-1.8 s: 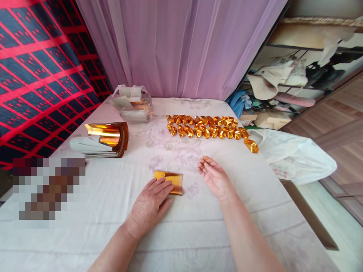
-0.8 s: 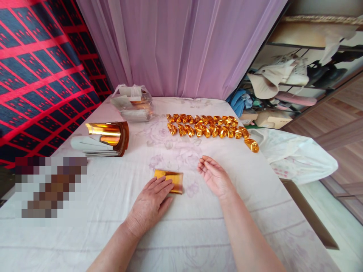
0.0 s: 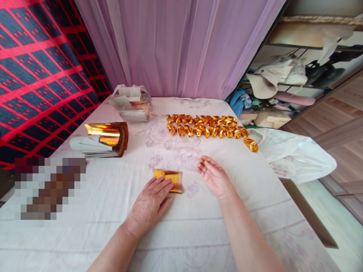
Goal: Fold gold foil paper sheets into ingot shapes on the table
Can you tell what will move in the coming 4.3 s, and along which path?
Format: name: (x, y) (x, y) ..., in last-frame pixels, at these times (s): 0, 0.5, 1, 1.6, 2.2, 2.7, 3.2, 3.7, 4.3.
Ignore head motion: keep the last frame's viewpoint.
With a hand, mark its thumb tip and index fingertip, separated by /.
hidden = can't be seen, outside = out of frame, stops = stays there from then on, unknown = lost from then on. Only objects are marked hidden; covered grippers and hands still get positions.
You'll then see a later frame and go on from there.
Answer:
right hand: (204, 162)/(203, 158) (205, 163)/(205, 160) (205, 163)/(205, 160) (205, 163)/(204, 160) (189, 169)/(188, 168) (188, 172)/(182, 170) (182, 176)/(177, 173) (181, 176)/(179, 176) (182, 176)/(177, 171)

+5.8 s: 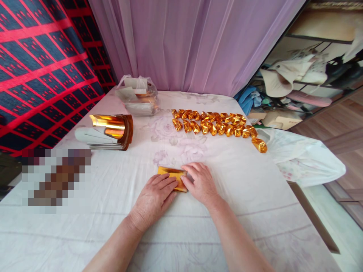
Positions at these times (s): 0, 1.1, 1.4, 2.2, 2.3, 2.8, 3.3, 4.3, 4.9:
left hand: (175, 192)/(179, 183) (175, 193)/(180, 185) (175, 192)/(181, 185) (161, 179)/(162, 170) (160, 179)/(162, 170) (158, 177)/(160, 166) (160, 176)/(160, 170) (159, 176)/(159, 174) (159, 176)/(158, 178)
right hand: (183, 175)/(180, 169) (182, 176)/(181, 172) (182, 175)/(181, 174) (183, 176)/(181, 172) (182, 176)/(180, 171) (182, 177)/(180, 171) (187, 174)/(186, 176) stops

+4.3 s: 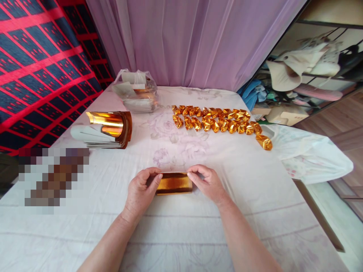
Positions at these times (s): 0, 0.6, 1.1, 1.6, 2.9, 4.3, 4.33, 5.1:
left hand: (159, 175)/(159, 173) (159, 175)/(158, 177) (159, 175)/(159, 176) (160, 175)/(161, 174) (161, 177)/(163, 176) (163, 184)/(162, 176) stops
right hand: (189, 173)/(188, 176) (190, 173)/(188, 176) (189, 172)/(188, 176) (186, 172)/(187, 178) (186, 173)/(185, 176) (180, 182)/(178, 184) stops

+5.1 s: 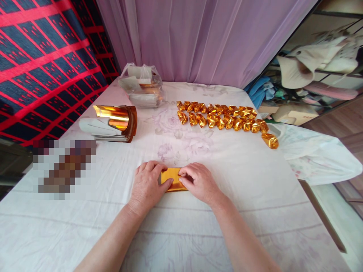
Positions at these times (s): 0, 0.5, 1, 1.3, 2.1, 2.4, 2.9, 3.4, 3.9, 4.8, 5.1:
right hand: (183, 177)/(181, 178) (183, 178)/(181, 178) (182, 180)/(180, 179) (180, 182)/(180, 179) (179, 186)/(179, 180) (184, 185)/(179, 181) (188, 186)/(180, 182) (193, 184)/(180, 185) (190, 179)/(182, 179) (187, 169)/(186, 170) (188, 170)/(187, 171)

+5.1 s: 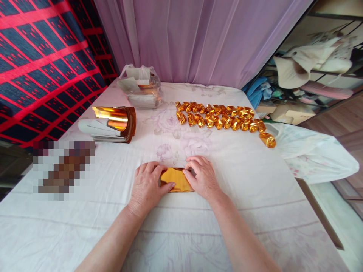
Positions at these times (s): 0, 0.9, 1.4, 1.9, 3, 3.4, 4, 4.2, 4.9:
gold foil paper sheet: (176, 180) (181, 172) stops
left hand: (170, 182)/(166, 170) (176, 183)/(177, 175) (177, 185)/(176, 174) (177, 184)/(177, 174) (176, 181)/(178, 173) stops
right hand: (187, 169)/(186, 171) (193, 164)/(189, 162) (193, 164)/(189, 161) (194, 162)/(190, 161) (190, 175)/(188, 171) (188, 175)/(186, 172) (197, 176)/(190, 175) (199, 177)/(191, 175) (186, 175)/(181, 173)

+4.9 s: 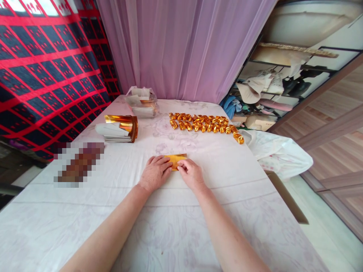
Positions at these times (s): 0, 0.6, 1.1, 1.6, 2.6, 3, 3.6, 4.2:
left hand: (170, 168)/(172, 165) (168, 168)/(172, 164) (167, 173)/(170, 172) (166, 178)/(170, 175) stops
right hand: (180, 166)/(176, 165) (177, 168)/(175, 167) (176, 169)/(175, 168) (176, 169)/(175, 167) (179, 169)/(175, 168) (180, 169)/(176, 169) (188, 169)/(181, 169) (195, 168)/(188, 166)

